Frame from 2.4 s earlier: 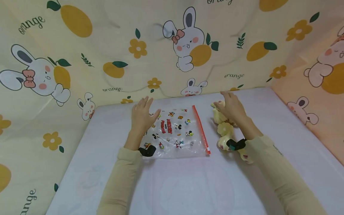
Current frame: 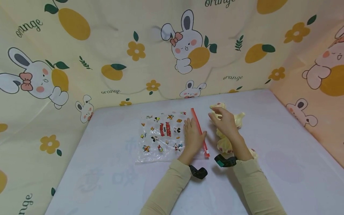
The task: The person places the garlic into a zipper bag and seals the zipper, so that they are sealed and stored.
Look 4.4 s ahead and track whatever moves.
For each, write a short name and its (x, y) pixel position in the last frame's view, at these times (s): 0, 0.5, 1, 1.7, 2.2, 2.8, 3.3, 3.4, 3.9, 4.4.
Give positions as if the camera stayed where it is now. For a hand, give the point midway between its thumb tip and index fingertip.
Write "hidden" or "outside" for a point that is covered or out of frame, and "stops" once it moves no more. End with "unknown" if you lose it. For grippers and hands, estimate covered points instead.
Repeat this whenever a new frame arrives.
clear cartoon-printed zipper bag with red zipper: (171, 136) (171, 135) (170, 134) (167, 132) (166, 130) (165, 130) (164, 130) (163, 130) (164, 130) (166, 129)
left hand: (203, 124) (200, 124) (195, 122) (191, 118) (190, 116) (188, 123) (185, 121) (184, 120) (178, 116) (169, 110)
right hand: (214, 111) (214, 112) (208, 114) (205, 120) (203, 125) stops

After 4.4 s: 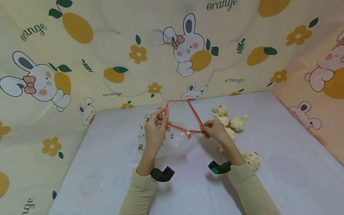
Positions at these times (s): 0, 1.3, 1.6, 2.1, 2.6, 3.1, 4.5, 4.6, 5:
left hand: (170, 113) (174, 117) stops
right hand: (204, 127) (208, 125) (215, 125) (227, 127) (240, 132) (248, 139) (254, 156) stops

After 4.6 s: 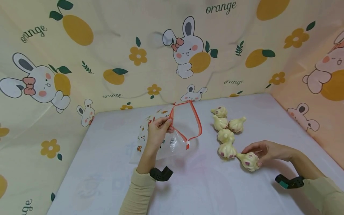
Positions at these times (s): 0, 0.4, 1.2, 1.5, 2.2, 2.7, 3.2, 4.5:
garlic bulb with purple marks: (249, 161) (249, 162) (251, 157) (253, 153) (248, 142) (241, 133) (230, 128) (211, 123)
right hand: (253, 157) (251, 157) (255, 153) (256, 149) (254, 138) (247, 129) (239, 124) (221, 120)

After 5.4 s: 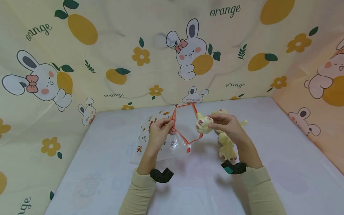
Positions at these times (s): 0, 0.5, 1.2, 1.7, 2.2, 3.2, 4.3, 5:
garlic bulb with purple marks: (204, 125) (200, 126) (197, 127) (151, 127) (147, 127) stops
right hand: (211, 121) (206, 123) (202, 125) (204, 124) (216, 121) (237, 118) (250, 118) (250, 121)

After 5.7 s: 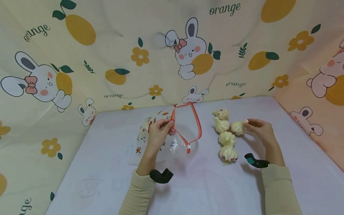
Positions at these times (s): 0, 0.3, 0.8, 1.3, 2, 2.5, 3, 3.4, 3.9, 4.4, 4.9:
garlic bulb with purple marks: (237, 128) (237, 129) (238, 129) (238, 128) (239, 128) (240, 126) (241, 125) (241, 124) (240, 122) (235, 121) (227, 120)
right hand: (247, 123) (248, 123) (246, 123) (246, 124) (247, 124) (248, 122) (250, 121) (250, 119) (248, 118) (243, 116) (236, 115)

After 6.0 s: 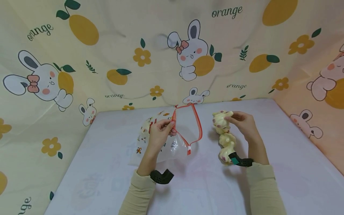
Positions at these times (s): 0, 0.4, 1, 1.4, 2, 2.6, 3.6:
garlic bulb with purple marks: (221, 121) (218, 120) (214, 121) (212, 121) (205, 124) (200, 126) (193, 132)
right hand: (229, 116) (226, 115) (222, 115) (221, 116) (213, 118) (208, 120) (199, 126)

